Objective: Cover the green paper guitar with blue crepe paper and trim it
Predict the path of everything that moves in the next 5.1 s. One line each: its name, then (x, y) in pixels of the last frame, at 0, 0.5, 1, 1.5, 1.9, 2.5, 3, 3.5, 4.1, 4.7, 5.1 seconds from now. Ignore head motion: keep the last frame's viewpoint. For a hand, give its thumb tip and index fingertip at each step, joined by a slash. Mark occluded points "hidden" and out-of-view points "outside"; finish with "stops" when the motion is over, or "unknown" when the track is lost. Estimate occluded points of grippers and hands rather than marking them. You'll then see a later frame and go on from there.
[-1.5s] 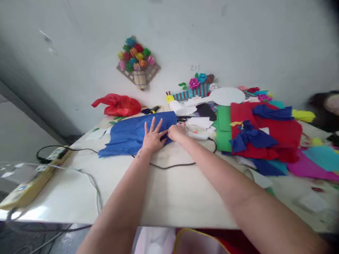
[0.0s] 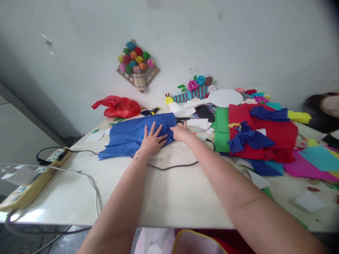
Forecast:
left hand: (166, 141)/(168, 135) (164, 140)/(166, 136) (162, 143)/(162, 138) (151, 139)/(154, 134) (161, 145)/(163, 137) (159, 145)/(160, 137) (158, 146)/(160, 138) (158, 145)/(159, 137) (163, 144)/(165, 134) (164, 145)/(167, 138) (165, 146)/(167, 138)
right hand: (174, 134)/(170, 130) (175, 134)/(171, 133) (169, 136)/(163, 136) (169, 139)/(164, 140) (169, 141)/(166, 141) (169, 141)/(164, 139) (169, 141)/(163, 139) (168, 141)/(163, 139) (169, 143)/(166, 140) (173, 140)/(164, 136) (171, 137)/(163, 131)

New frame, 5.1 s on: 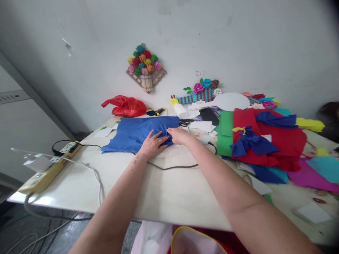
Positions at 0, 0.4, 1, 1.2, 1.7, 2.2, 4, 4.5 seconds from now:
left hand: (167, 146)/(170, 138) (167, 146)/(170, 140) (167, 146)/(170, 139) (167, 145)/(169, 141) (167, 146)/(168, 141) (166, 142)/(166, 133) (168, 146)/(169, 137) (165, 146)/(163, 132)
right hand: (173, 137)/(166, 132) (173, 144)/(165, 137) (174, 139)/(165, 130) (173, 139)/(163, 130) (176, 146)/(165, 134) (174, 146)/(164, 141) (177, 141)/(170, 137) (177, 139)/(169, 134)

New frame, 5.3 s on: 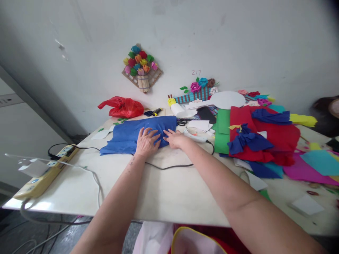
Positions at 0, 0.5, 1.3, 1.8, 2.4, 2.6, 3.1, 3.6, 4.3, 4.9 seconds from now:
left hand: (160, 141)/(162, 136) (165, 145)/(166, 138) (166, 144)/(167, 138) (167, 144)/(167, 138) (168, 144)/(168, 136) (168, 144)/(167, 137) (167, 143)/(167, 137) (163, 144)/(164, 137) stops

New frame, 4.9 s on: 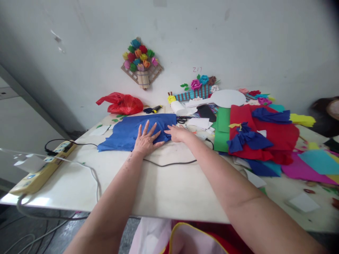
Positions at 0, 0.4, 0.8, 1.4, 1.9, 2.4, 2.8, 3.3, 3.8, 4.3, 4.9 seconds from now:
left hand: (162, 143)/(161, 132) (163, 143)/(162, 134) (164, 144)/(163, 135) (161, 140)/(161, 131) (150, 132)/(151, 134) (152, 131)/(149, 137) (153, 129)/(150, 137) (151, 129)/(149, 136) (160, 141)/(161, 130) (152, 135)/(157, 129) (149, 133)/(152, 129)
right hand: (174, 136)/(164, 132) (174, 139)/(163, 136) (172, 140)/(164, 136) (172, 141)/(163, 137) (175, 132)/(169, 129) (167, 137)/(164, 135) (166, 136)/(162, 135) (164, 133)/(162, 135) (164, 130)/(163, 132) (164, 132)/(162, 133) (160, 121)/(165, 132)

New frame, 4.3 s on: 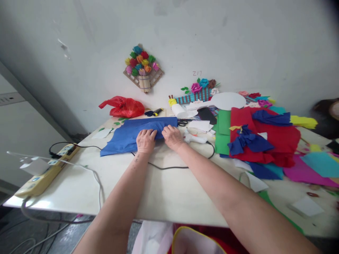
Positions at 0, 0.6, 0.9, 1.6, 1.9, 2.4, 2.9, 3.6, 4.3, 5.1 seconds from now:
blue crepe paper sheet: (140, 134) (139, 133) (137, 133) (141, 135) (141, 136) (145, 134) (151, 129) (151, 132) (151, 126) (151, 129)
left hand: (153, 138)/(158, 132) (151, 136)/(154, 132) (147, 133)/(150, 129) (164, 138)/(162, 135) (162, 135)/(161, 132) (149, 129)/(149, 127) (125, 130)/(124, 128) unknown
right hand: (165, 135)/(163, 136) (162, 124)/(166, 135) (150, 130)/(151, 142) (162, 130)/(164, 131) (163, 132)/(165, 131) (166, 129)/(168, 128) (169, 122)/(172, 120) (174, 117)/(176, 115) (156, 131)/(159, 130) (166, 136)/(164, 132)

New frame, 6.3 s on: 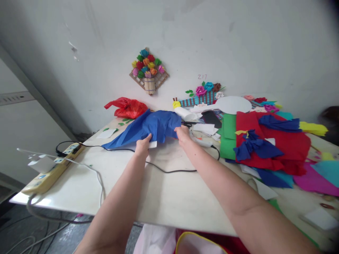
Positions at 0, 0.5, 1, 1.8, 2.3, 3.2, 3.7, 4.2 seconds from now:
left hand: (152, 134)/(151, 136) (148, 134)/(148, 135) (148, 135)/(149, 134) (145, 137)/(144, 136) (146, 137)/(145, 136) (150, 127)/(147, 134) (161, 140)/(163, 134) (168, 143)/(165, 138)
right hand: (174, 130)/(174, 128) (176, 132)/(177, 119) (165, 147)/(157, 132) (164, 140)/(161, 138) (163, 141)/(160, 137) (165, 139)/(161, 135) (166, 140)/(164, 140) (167, 144)/(166, 141)

